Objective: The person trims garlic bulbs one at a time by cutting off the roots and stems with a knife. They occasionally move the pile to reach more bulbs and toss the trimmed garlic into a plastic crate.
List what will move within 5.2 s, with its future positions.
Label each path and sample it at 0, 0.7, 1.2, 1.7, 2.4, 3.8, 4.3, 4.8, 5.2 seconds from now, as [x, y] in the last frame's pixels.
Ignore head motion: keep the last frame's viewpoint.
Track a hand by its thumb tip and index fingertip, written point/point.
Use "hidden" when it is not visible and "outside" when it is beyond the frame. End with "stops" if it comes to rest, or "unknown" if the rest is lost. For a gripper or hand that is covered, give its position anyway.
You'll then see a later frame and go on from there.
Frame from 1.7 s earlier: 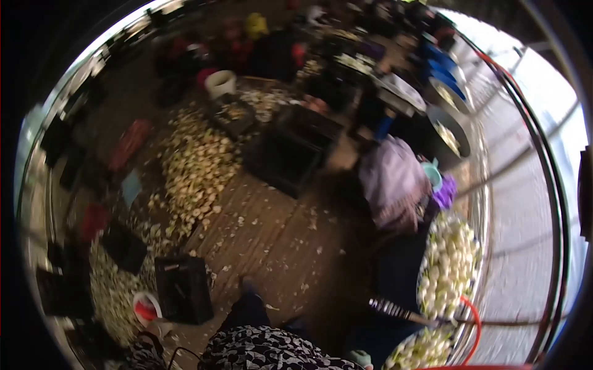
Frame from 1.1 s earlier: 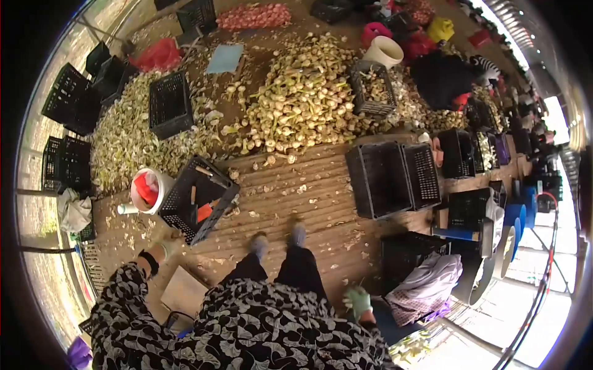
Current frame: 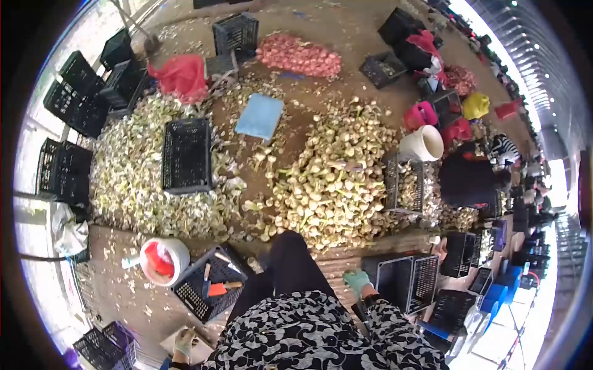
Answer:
cleaver knife: [345, 166] [345, 166] [345, 166] [345, 166] [345, 166] [345, 166] [348, 174] [368, 136] [375, 115]
wooden stool with blue cushion: [260, 117] [260, 117] [260, 117] [260, 117] [278, 116] [337, 92] stops
left hand: [193, 330]/[193, 330] [166, 161]/[166, 162] [201, 71]/[201, 72] unknown
right hand: [344, 274]/[346, 272] [299, 133]/[301, 140] [323, 121]/[326, 128] unknown

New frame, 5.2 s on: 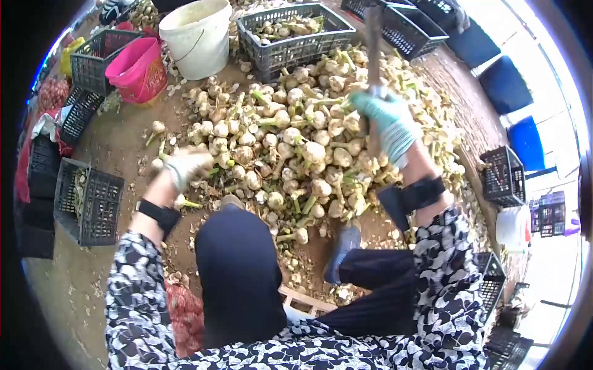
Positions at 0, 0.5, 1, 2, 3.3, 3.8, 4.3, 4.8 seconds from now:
cleaver knife: [373, 60] [309, 131] [286, 152] [296, 142] [260, 160] [225, 181] [191, 203] [221, 163]
garlic bulb: hidden [248, 163] [259, 163] [243, 149] [259, 154] [230, 179] [192, 187] [186, 156]
left hand: [212, 160]/[212, 160] [264, 177]/[259, 165] [258, 170]/[255, 154] [250, 153]/[249, 151] [268, 175]/[268, 157] [208, 178]/[227, 177] [179, 187]/[199, 187] [184, 157]/[195, 155]
right hand: [352, 100]/[361, 100] [299, 161]/[305, 158] [264, 176]/[267, 171] [283, 166]/[290, 167] [283, 164]/[285, 159] [256, 176]/[257, 173] [221, 181]/[221, 179] [221, 179]/[225, 176]

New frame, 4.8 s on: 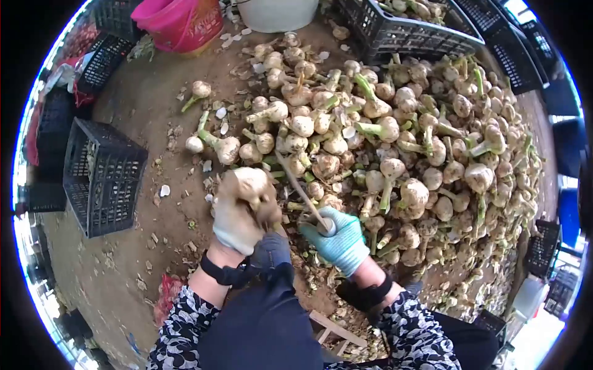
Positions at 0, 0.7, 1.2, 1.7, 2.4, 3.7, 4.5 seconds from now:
cleaver knife: [302, 192] [308, 237] [359, 191] [303, 204] [318, 186] hidden [293, 193]
garlic bulb: [248, 183] [339, 142] hidden hidden hidden hidden hidden
garlic bulb: hidden hidden [291, 113] [304, 182] [270, 197] [433, 190] hidden
garlic bulb: [277, 111] [277, 111] [277, 111] [277, 111] [277, 111] [277, 111] [301, 166]
left hand: [244, 187]/[263, 181] [292, 146]/[316, 117] [294, 136]/[299, 112] [321, 213]/[317, 181] [288, 221]/[282, 191] [346, 177]/[346, 131] [319, 189]/[314, 167]
right hand: [302, 227]/[307, 219] [297, 247]/[302, 251] [336, 222]/[339, 224] [341, 222]/[345, 209] [335, 216]/[341, 208] [299, 234]/[297, 238] [335, 208]/[341, 198]

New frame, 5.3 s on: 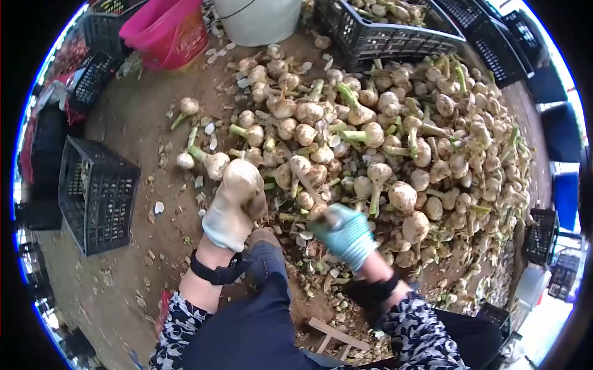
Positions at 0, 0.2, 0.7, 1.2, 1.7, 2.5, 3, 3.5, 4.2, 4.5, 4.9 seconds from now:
cleaver knife: [310, 190] [286, 198] [271, 200] [324, 208] [339, 194] [266, 244] [335, 183] [308, 208] [278, 248] [335, 198] [293, 203]
garlic bulb: [254, 135] [254, 135] [254, 135] [251, 131] [253, 162] [277, 212] [241, 196] [234, 185] hidden hidden hidden
garlic bulb: hidden hidden hidden hidden hidden hidden hidden hidden [280, 218] [269, 205] [256, 189]
left hand: [252, 193]/[254, 175] [233, 162]/[244, 160] [218, 169]/[234, 161] [264, 143]/[253, 114] [251, 177]/[246, 158] [284, 239]/[274, 201] [251, 209]/[256, 183] [216, 176]/[249, 171] [266, 230]/[283, 214] [265, 212]/[284, 200] [245, 184]/[262, 173]
right hand: [315, 221]/[319, 219] [269, 230]/[274, 229] [265, 229]/[271, 226] [303, 239]/[308, 240] [320, 225]/[325, 223] [318, 241]/[318, 233] [322, 225]/[327, 225] [287, 238]/[292, 239] [326, 237]/[323, 231] [332, 227]/[335, 219] [275, 240]/[281, 237]

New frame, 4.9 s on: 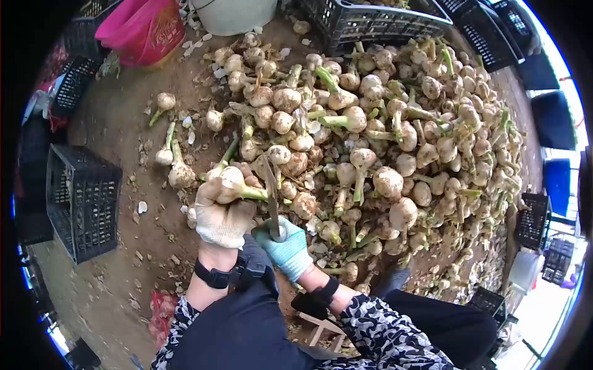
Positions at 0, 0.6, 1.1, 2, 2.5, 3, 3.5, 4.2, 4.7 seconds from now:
cleaver knife: [271, 194] [327, 195] [273, 210] [311, 184] [311, 223] [349, 192] [365, 185] [266, 224] [331, 156]
garlic bulb: [279, 155] [279, 155] [277, 184] [252, 169] [331, 153] hidden hidden hidden hidden
garlic bulb: hidden hidden hidden hidden hidden [298, 178] [297, 184] [273, 194] [261, 243]
left hand: [217, 179]/[235, 166] [286, 165]/[266, 146] [286, 201]/[278, 172] [255, 167]/[260, 158] [307, 182]/[306, 140] [302, 194]/[299, 170] [299, 196]/[295, 168] [274, 214]/[259, 177] [268, 253]/[234, 198]
right hand: [255, 235]/[261, 231] [301, 227]/[303, 229] [314, 221]/[319, 214] [288, 226]/[292, 224] [290, 239]/[295, 242] [319, 218]/[321, 219] [332, 213]/[333, 215] [314, 228]/[317, 220] [342, 192]/[346, 187]

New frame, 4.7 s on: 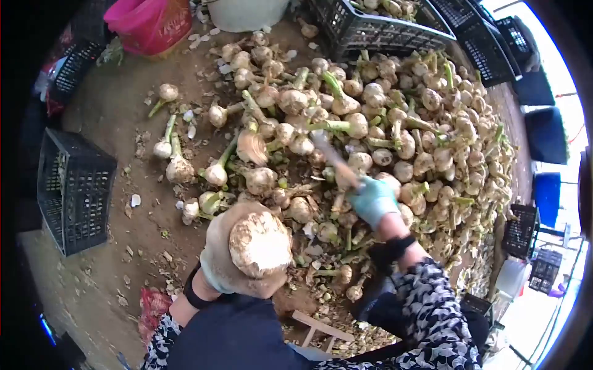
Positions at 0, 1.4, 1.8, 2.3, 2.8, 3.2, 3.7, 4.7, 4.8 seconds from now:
cleaver knife: [335, 159] [295, 190] [334, 201] [366, 187] [328, 126] [302, 137] [388, 39] [257, 120] [266, 83]
garlic bulb: [259, 242] [214, 160] [363, 184] [469, 206] [469, 206] hidden hidden hidden hidden
garlic bulb: hidden hidden hidden hidden [273, 171] [293, 177] [250, 145] [245, 165] [189, 139]
left hand: [277, 251]/[249, 194] [198, 152]/[228, 153] [292, 145]/[285, 121] [274, 177]/[272, 165] [280, 182]/[275, 180] [283, 194]/[293, 166] [269, 155]/[255, 130] [257, 161]/[254, 144] [203, 130]/[203, 121]
right hand: [343, 195]/[346, 190] [271, 227]/[276, 229] [310, 229]/[313, 230] [335, 211]/[336, 211] [316, 153]/[322, 154] [305, 169]/[314, 158] [366, 46]/[372, 43] [268, 141]/[266, 130] [271, 107]/[278, 98]

